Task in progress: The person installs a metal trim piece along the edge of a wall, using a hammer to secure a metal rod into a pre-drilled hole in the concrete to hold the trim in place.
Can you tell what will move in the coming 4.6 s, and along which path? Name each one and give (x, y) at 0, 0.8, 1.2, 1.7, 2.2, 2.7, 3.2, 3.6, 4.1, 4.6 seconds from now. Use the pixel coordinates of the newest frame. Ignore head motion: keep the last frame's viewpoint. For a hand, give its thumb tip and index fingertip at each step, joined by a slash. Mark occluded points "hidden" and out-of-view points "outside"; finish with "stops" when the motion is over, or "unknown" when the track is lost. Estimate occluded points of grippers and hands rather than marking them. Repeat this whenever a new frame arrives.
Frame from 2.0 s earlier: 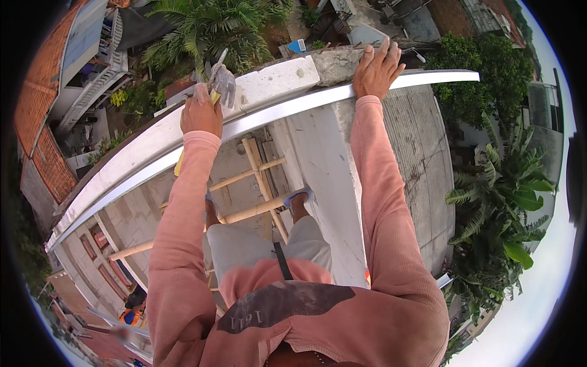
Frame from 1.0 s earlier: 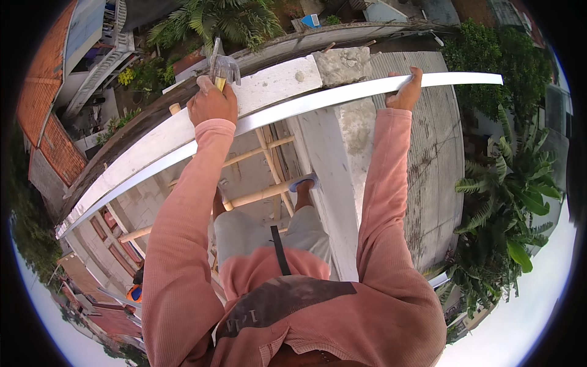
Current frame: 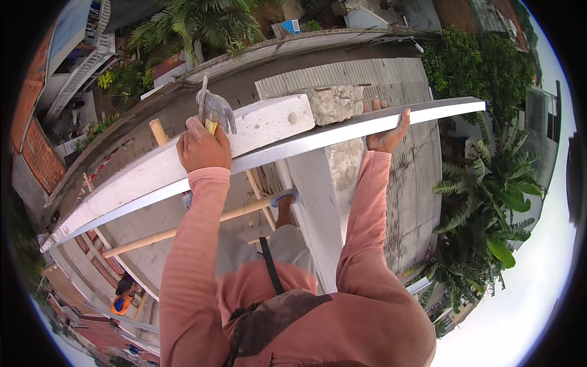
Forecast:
long silver metal channel: (272, 151) (288, 144) (270, 147) (277, 148) (285, 231) (279, 219) (263, 234) stops
yellow-handled claw hammer: (212, 127) (200, 110) (203, 108) (210, 100) (206, 102) (211, 101) (185, 102) (305, 191) (375, 244) (404, 261)
thin steel rod (chisel): (202, 101) (194, 91) (198, 88) (207, 81) (203, 80) (208, 80) (178, 73) (299, 158) (352, 214) (382, 228)
left hand: (216, 127)/(198, 123) (206, 110)/(187, 113) (209, 107)/(190, 109) (213, 105)/(194, 103) (211, 106)/(194, 103) (215, 104)/(198, 102) (199, 91)/(178, 98) (326, 193)/(311, 184) (358, 224)/(351, 209) (389, 231)/(391, 219)
right hand: (406, 112)/(396, 109) (415, 132)/(405, 110) (419, 131)/(405, 107) (430, 143)/(421, 115) (425, 208)/(415, 192) (421, 188)/(411, 181) (414, 229)/(423, 220) (291, 255)/(296, 231) (353, 266)/(354, 248) (388, 274)/(387, 257)

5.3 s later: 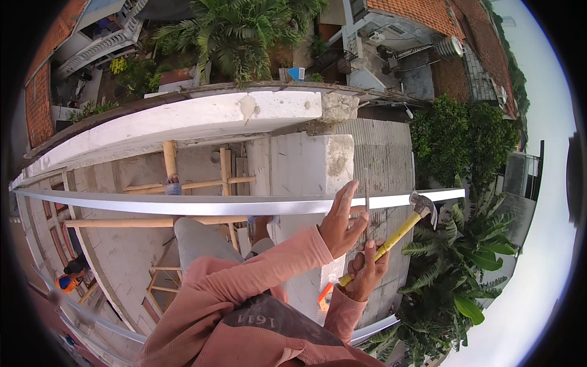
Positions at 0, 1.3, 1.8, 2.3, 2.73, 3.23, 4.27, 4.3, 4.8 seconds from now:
yellow-handled claw hammer: (394, 239) (354, 206) (355, 204) (370, 217) (395, 206) (395, 190) (365, 205) (371, 210) (389, 215)
thin steel rod (chisel): (367, 206) (354, 143) (353, 143) (354, 140) (364, 133) (361, 130) (342, 136) (345, 137) (310, 143)
left hand: (369, 219)/(370, 195) (361, 138)/(365, 146) (354, 135)/(357, 142) (357, 132)/(361, 139) (363, 123)/(373, 130) (359, 124)/(367, 122) (350, 127)/(356, 133) (351, 128)/(357, 134) (313, 144)/(322, 146)
right hand: (373, 242)/(376, 243) (339, 217)/(330, 218) (342, 212)/(334, 215) (357, 220)/(344, 227) (383, 202)/(367, 206) (387, 193)/(375, 205) (355, 211)/(343, 218) (357, 212)/(345, 219) (382, 219)/(364, 227)

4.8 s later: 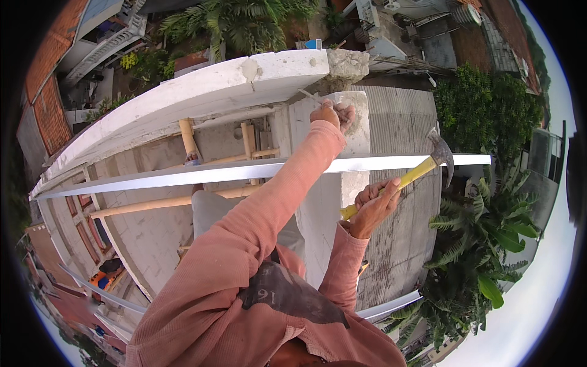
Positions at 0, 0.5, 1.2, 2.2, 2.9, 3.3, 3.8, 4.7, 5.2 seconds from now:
yellow-handled claw hammer: (409, 177) (417, 211) (418, 212) (408, 226) (380, 159) (377, 162) (381, 158) (396, 150) (435, 175)
thin steel rod (chisel): (323, 103) (329, 88) (319, 106) (371, 107) (368, 104) (370, 102) (369, 98) (374, 89) (367, 87)
left hand: (326, 104)/(336, 106) (323, 93)/(323, 90) (312, 107)/(317, 121) (376, 106)/(380, 112) (375, 100)/(378, 108) (375, 99)/(380, 109) (372, 94)/(377, 101) (372, 82)/(381, 87) (365, 88)/(376, 88)
right hand: (401, 181)/(382, 190) (413, 219)/(394, 226) (413, 222)/(393, 228) (399, 230)/(382, 238) (375, 167)/(359, 174) (367, 172)/(353, 176) (378, 166)/(365, 173) (386, 149)/(375, 159) (431, 174)/(417, 190)

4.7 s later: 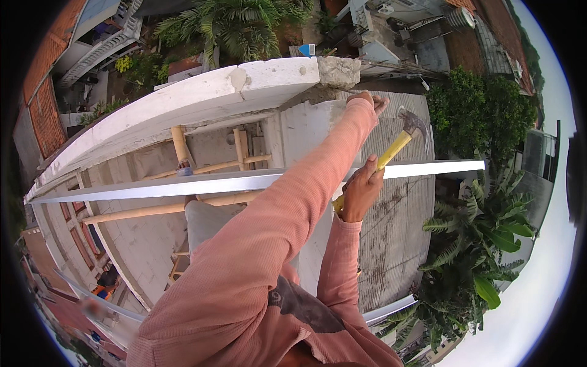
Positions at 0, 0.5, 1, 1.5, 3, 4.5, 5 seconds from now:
yellow-handled claw hammer: (385, 158) (425, 183) (437, 213) (418, 247) (375, 123) (368, 120) (375, 133)
thin steel rod (chisel): (363, 95) (356, 94) (361, 98) (368, 103) (282, 46) (284, 44) (292, 46)
left hand: (362, 88)/(371, 93) (354, 94)/(365, 94) (337, 86)/(348, 84) (364, 109)/(359, 117) (282, 61)/(278, 58) (282, 60)/(275, 59) (287, 65)/(279, 61)
right hand: (375, 158)/(364, 168) (421, 183)/(407, 198) (436, 214)/(420, 227) (419, 252)/(404, 252) (371, 130)/(363, 138) (370, 126)/(360, 134) (378, 142)/(372, 152)

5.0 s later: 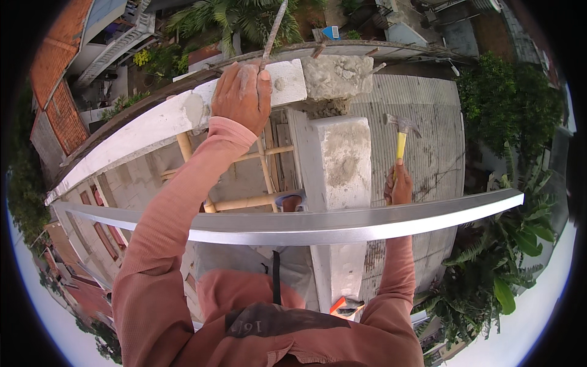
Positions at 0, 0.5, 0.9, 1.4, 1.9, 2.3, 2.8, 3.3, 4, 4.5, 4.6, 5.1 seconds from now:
long silver metal channel: (280, 228) (280, 228) (280, 228) (280, 228) (280, 228) (280, 228) (280, 228) (207, 200) (215, 118) (212, 123) (207, 128) (186, 134)
yellow-handled claw hammer: (401, 151) (422, 272) (397, 280) (389, 295) (381, 314) (318, 303) (153, 264) (158, 274) (151, 283) (157, 283) (161, 280) (165, 275)
thin steel rod (chisel): (270, 44) (314, 110) (324, 101) (274, 119) (204, 150) (145, 184) (128, 236) (122, 254) (120, 264) (125, 259) (127, 256) (128, 249)
left hand: (264, 74)/(255, 69) (295, 124)/(298, 109) (303, 115)/(325, 102) (259, 151)/(271, 138) (301, 134)/(314, 120) (143, 215)/(166, 230) (151, 247)/(162, 248) (134, 255)/(142, 259) (132, 264)/(141, 277) (140, 262)/(149, 274) (142, 259)/(150, 271) (143, 251)/(153, 263)
right hand: (403, 163)/(394, 176) (433, 263)/(419, 270) (404, 279)/(391, 284) (398, 290)/(384, 297) (390, 311)/(375, 316) (314, 320)/(301, 307) (167, 287)/(174, 269) (236, 200)/(243, 189) (256, 103)/(258, 103) (261, 107)/(266, 117) (250, 126)/(274, 118) (332, 143)/(361, 125)

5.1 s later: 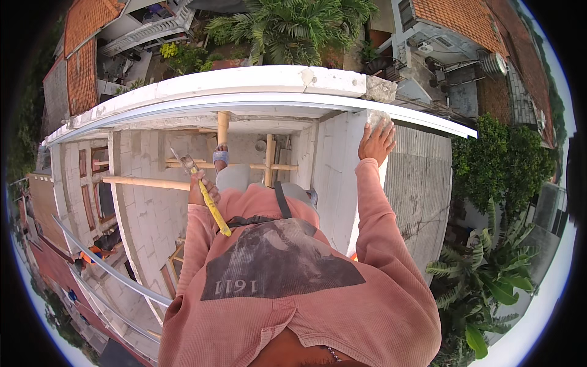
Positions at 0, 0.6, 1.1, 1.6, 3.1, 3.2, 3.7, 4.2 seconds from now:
yellow-handled claw hammer: (207, 198) (202, 182) (208, 182) (227, 184) (215, 156) (218, 161) (237, 178) (229, 185)
thin steel rod (chisel): (182, 162) (184, 153) (196, 153) (212, 144) (218, 117) (225, 112) (263, 130) (225, 136)
left hand: (196, 170)/(202, 182) (197, 157)/(197, 173) (208, 159)/(205, 174) (221, 153)/(223, 161) (224, 127)/(219, 142) (230, 126)/(223, 141) (259, 153)/(249, 162) (235, 150)/(236, 159)
right hand: (367, 127)/(384, 120) (355, 143)/(373, 130) (367, 137)/(387, 133) (362, 136)/(383, 128) (358, 131)/(384, 132) (360, 131)/(385, 132) (362, 151)/(375, 150) (354, 142)/(384, 135)

